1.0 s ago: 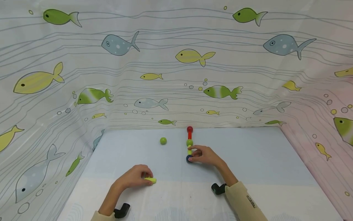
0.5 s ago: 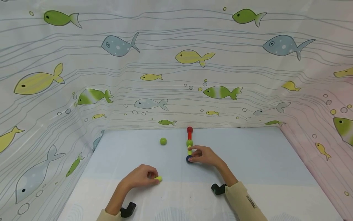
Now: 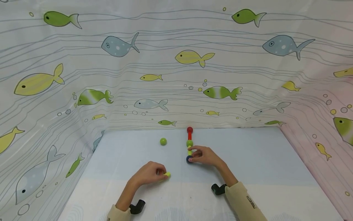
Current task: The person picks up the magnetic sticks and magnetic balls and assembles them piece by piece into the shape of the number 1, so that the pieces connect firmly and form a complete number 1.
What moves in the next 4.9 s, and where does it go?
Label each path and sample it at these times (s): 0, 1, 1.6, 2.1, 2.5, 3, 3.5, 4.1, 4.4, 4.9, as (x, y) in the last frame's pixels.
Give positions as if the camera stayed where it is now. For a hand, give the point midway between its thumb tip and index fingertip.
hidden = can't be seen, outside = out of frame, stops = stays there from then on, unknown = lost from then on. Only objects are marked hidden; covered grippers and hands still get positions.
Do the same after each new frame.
lime green magnetic stick: (167, 175) (184, 168) (188, 168) stops
left hand: (163, 178) (183, 169) (185, 168) (187, 168) (187, 168) (178, 158) (163, 147) (158, 143) stops

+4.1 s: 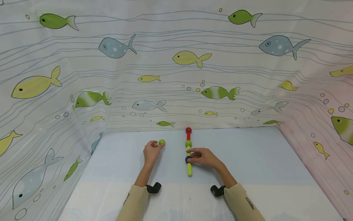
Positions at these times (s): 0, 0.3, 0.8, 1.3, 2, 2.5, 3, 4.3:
green magnetic ball: (162, 142) (162, 142) (161, 142) (164, 144) (171, 153) (179, 166) (183, 176) (188, 180)
left hand: (157, 144) (157, 143) (158, 142) (160, 144) (168, 154) (175, 167) (180, 178) (184, 182)

